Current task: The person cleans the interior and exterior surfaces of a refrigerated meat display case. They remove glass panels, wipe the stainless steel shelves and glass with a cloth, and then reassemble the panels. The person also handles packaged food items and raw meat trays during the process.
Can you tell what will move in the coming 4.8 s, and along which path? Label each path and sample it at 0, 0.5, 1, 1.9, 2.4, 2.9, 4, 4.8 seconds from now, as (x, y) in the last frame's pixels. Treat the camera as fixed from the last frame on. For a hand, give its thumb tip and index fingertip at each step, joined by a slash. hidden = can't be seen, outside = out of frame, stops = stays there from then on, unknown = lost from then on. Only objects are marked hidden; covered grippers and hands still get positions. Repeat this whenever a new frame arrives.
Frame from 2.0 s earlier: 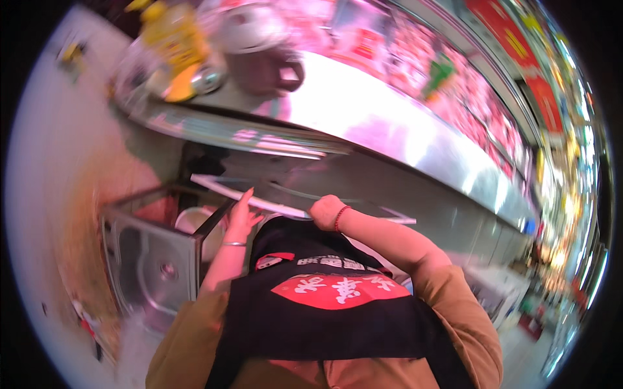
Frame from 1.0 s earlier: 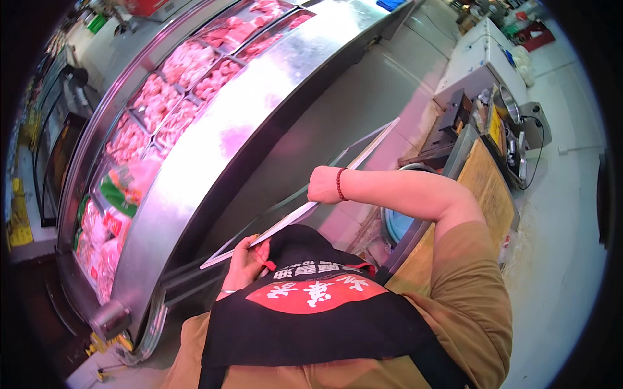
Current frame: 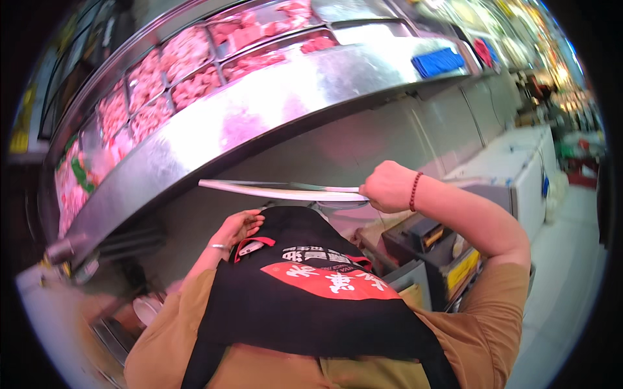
glass lid with white frame and handle: (287, 193) (303, 188) (251, 150) (433, 66) (525, 68) (555, 82) (539, 36) (508, 17)
left hand: (251, 216)/(258, 212) (276, 205)/(281, 204) (269, 177)/(278, 173) (302, 159)/(308, 162) (405, 89)/(410, 97) (499, 47)/(506, 60) (529, 11)/(522, 5) outside
right hand: (374, 197)/(375, 194) (403, 180)/(406, 175) (450, 170)/(445, 152) (580, 117)/(568, 118) unknown

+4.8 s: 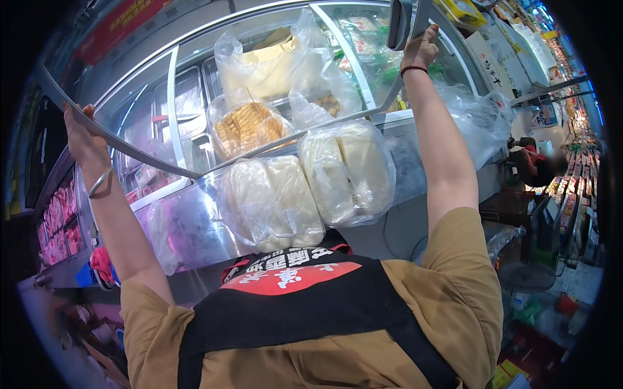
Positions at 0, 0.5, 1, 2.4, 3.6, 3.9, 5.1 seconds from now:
glass lid with white frame and handle: (234, 63) (239, 78) (267, 65) (264, 89) (260, 89) (266, 96) (258, 88)
left hand: (67, 107)/(76, 106) (66, 84)/(74, 85) (93, 52)/(105, 58) (165, 81)/(169, 86) (187, 162)/(172, 156) (198, 168)/(191, 167) (231, 160)/(236, 165)
right hand: (437, 26)/(416, 33) (442, 22)/(426, 19) (424, 22)/(406, 35) (357, 40)/(361, 53) (358, 82)/(368, 85) (372, 108)/(380, 119) (357, 132)/(354, 139)

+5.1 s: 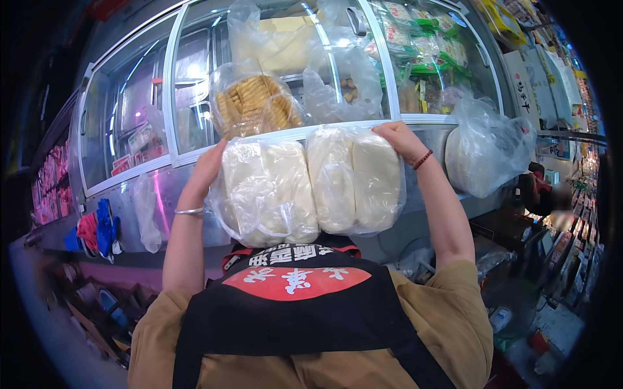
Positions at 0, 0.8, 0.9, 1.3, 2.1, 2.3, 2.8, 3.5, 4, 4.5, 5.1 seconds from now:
left hand: (228, 140)/(234, 145) (344, 138)/(334, 141) (339, 138)/(334, 141) (303, 142)/(312, 145) (167, 287)/(177, 285) (142, 303)/(150, 301) (124, 322)/(130, 319) (90, 304)/(92, 301) (68, 291)/(70, 288) (59, 283)/(60, 282) (52, 279)/(54, 278)
right hand: (373, 129)/(369, 135) (359, 128)/(360, 134) (368, 122)/(360, 128) (409, 100)/(402, 92) (179, 254)/(178, 252) (151, 291)/(152, 290) (126, 306)/(128, 304) (85, 289)/(87, 289) (69, 282)/(71, 281) (58, 269)/(59, 269) (54, 268)/(55, 267)

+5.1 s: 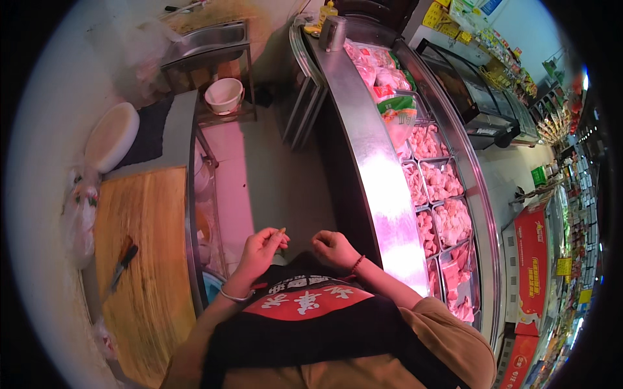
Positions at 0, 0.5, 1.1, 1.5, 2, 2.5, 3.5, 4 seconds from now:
framed glass sliding panel: (300, 88) (300, 88) (300, 88) (300, 88) (292, 85) (290, 90) (317, 91) (344, 84)
left hand: (281, 232)/(286, 239) (275, 151)/(278, 159) (298, 95)/(301, 98) (298, 79)/(301, 82) (267, 84)/(270, 87) (263, 90)/(267, 93) (282, 130)/(297, 140) (278, 118)/(289, 125)
right hand: (314, 240)/(314, 242) (308, 159)/(308, 163) (310, 104)/(308, 104) (305, 80)/(307, 81) (299, 69)/(303, 69) (286, 61)/(293, 60) (305, 20)/(307, 21) (343, 27)/(345, 24)

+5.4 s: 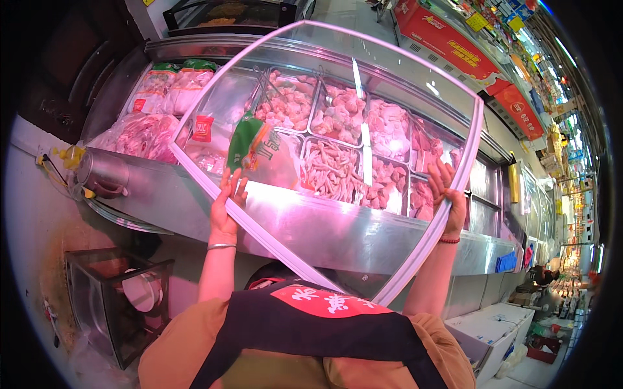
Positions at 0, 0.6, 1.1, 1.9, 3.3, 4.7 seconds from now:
framed glass sliding panel: (336, 146) (357, 134) (363, 135) (350, 139) (459, 168) (469, 207)
left hand: (225, 185)/(227, 169) (248, 180)/(244, 168) (288, 182)/(285, 176) (351, 202)/(362, 213) (357, 162)/(348, 158) (320, 233)/(324, 245)
right hand: (450, 189)/(448, 163) (431, 155)/(425, 140) (422, 154)/(420, 155) (420, 141)/(419, 148) (416, 199)/(427, 193) (323, 216)/(318, 213)

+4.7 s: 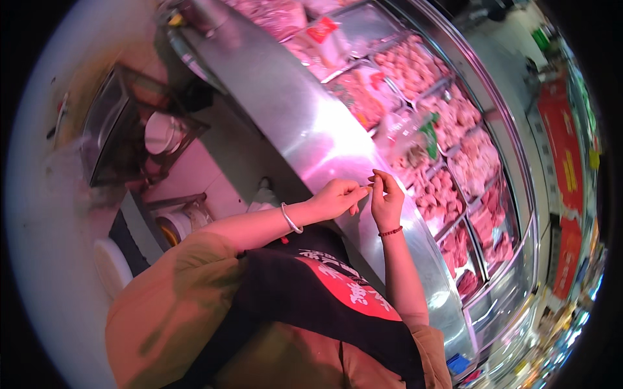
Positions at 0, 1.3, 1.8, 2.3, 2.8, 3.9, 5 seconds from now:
framed glass sliding panel: hidden (184, 76) (184, 76) (187, 82) (185, 91) (210, 43) (518, 199)
left hand: (364, 190)/(357, 204) (154, 150)/(166, 155) (160, 157)/(169, 160) (170, 153)/(179, 157) (202, 169)/(214, 173) (231, 158)/(262, 160) (369, 124)/(376, 121)
right hand: (376, 179)/(374, 173) (210, 72)/(212, 68) (211, 77)/(206, 65) (200, 78)/(202, 62) (181, 64)/(188, 59) (178, 147)/(165, 146) (542, 301)/(556, 277)

